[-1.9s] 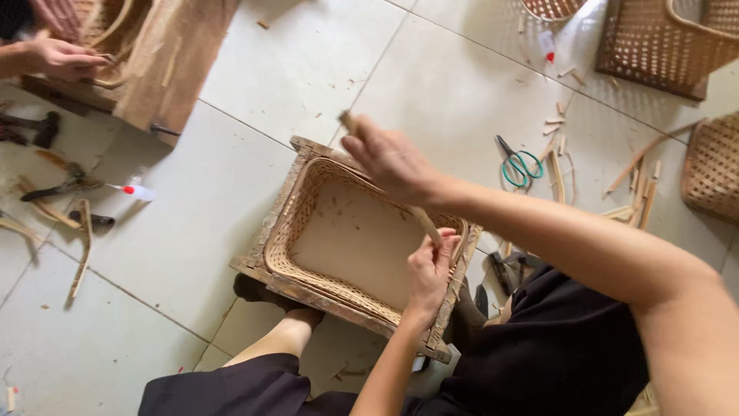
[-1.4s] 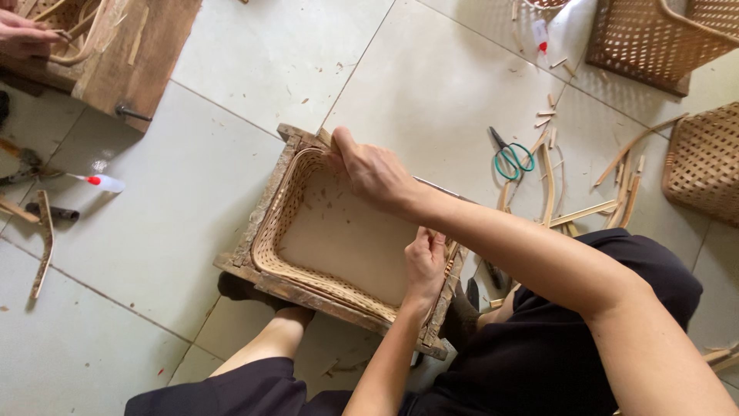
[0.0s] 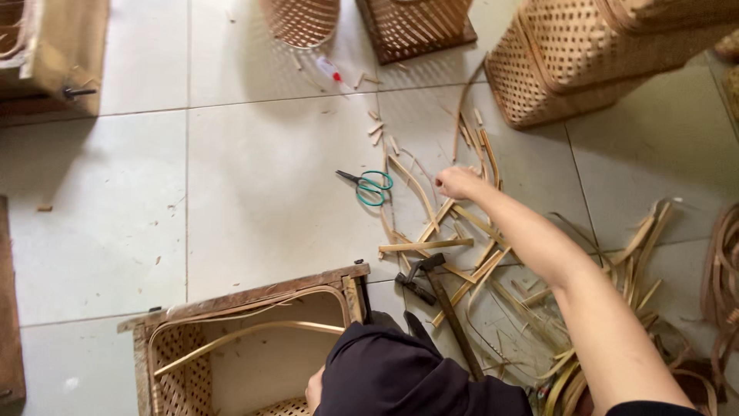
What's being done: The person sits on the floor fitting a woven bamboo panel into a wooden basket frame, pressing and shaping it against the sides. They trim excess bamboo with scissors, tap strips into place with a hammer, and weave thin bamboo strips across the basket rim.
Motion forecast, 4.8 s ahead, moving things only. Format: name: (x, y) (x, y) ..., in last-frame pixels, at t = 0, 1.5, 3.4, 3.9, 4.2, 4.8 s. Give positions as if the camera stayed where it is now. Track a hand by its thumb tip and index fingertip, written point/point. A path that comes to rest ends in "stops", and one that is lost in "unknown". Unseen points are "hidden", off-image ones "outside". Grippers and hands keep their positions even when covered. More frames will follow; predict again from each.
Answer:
wooden frame with woven bamboo basket: (254, 364) (254, 364) (272, 301) (255, 284) (236, 259) (232, 294)
long wide bamboo strip: (252, 329) (186, 292) stops
long thin bamboo strip: (445, 206) (235, 352) (222, 308) stops
left hand: (341, 365)/(337, 353) (326, 328)/(321, 320) (256, 357)/(267, 334) unknown
right hand: (433, 188)/(432, 183) (146, 380)/(162, 359) (373, 361)/(364, 335) (354, 346)/(322, 336) (334, 283)/(315, 279) (375, 196)/(367, 184)

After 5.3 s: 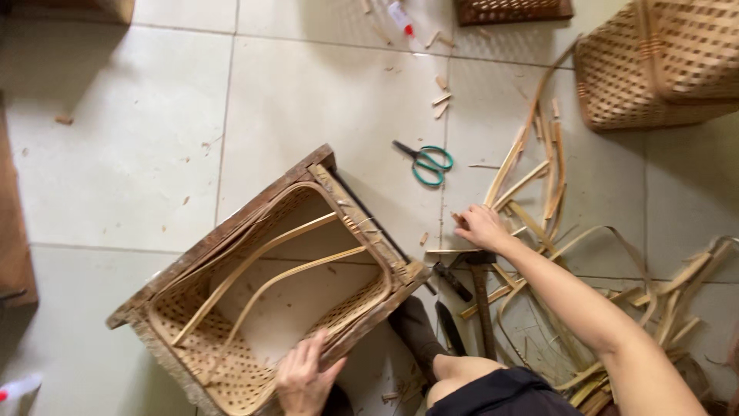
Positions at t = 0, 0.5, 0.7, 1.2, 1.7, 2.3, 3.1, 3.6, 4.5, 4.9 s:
wooden frame with woven bamboo basket: (271, 295) (284, 287) (281, 286) (277, 287) (277, 286) (277, 286) (276, 300) (289, 286) (292, 278) (283, 279)
short bamboo strip: (468, 225) (460, 198) (378, 196) (322, 259) (335, 253) (335, 249) (324, 250) stops
short curved bamboo strip: hidden hidden (462, 186) (462, 186) (462, 186) (462, 186) (462, 186) (485, 181) (316, 264) (322, 258)
left hand: (339, 360)/(321, 328) (363, 346)/(343, 318) (362, 343)/(346, 317) (366, 340)/(349, 318) (364, 325)/(337, 311) (296, 251)/(290, 247) (260, 248)/(252, 236) (351, 366)/(330, 338) (357, 350)/(338, 336) (262, 232)/(248, 220)
right hand: (449, 227)/(457, 216) (442, 164)/(448, 164) (373, 153)/(371, 158) (300, 195)/(304, 205) (302, 199)/(310, 208) (301, 205)/(313, 208) (326, 204)/(328, 197) (476, 140)/(481, 126) (287, 209)/(289, 216) (289, 217)/(296, 213)

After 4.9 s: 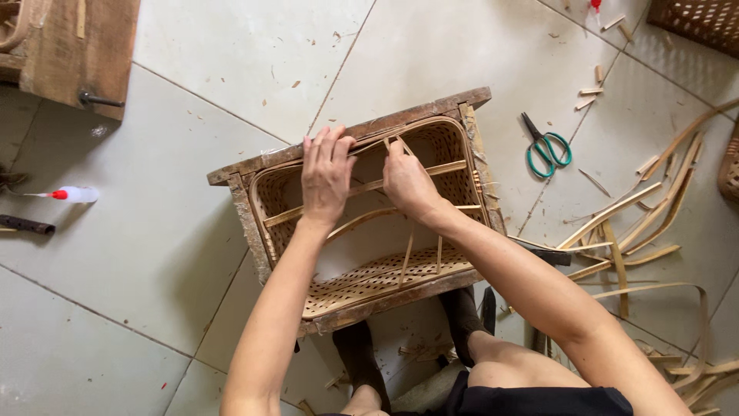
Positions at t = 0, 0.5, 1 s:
wooden frame with woven bamboo basket: (364, 214) (364, 212) (354, 231)
short curved bamboo strip: (408, 210) (405, 216) (394, 224)
left hand: (357, 160)/(351, 143) (350, 150)/(346, 148) (326, 165)/(329, 159)
right hand: (387, 157)/(394, 156) (380, 165)/(383, 162) (426, 198)/(418, 179)

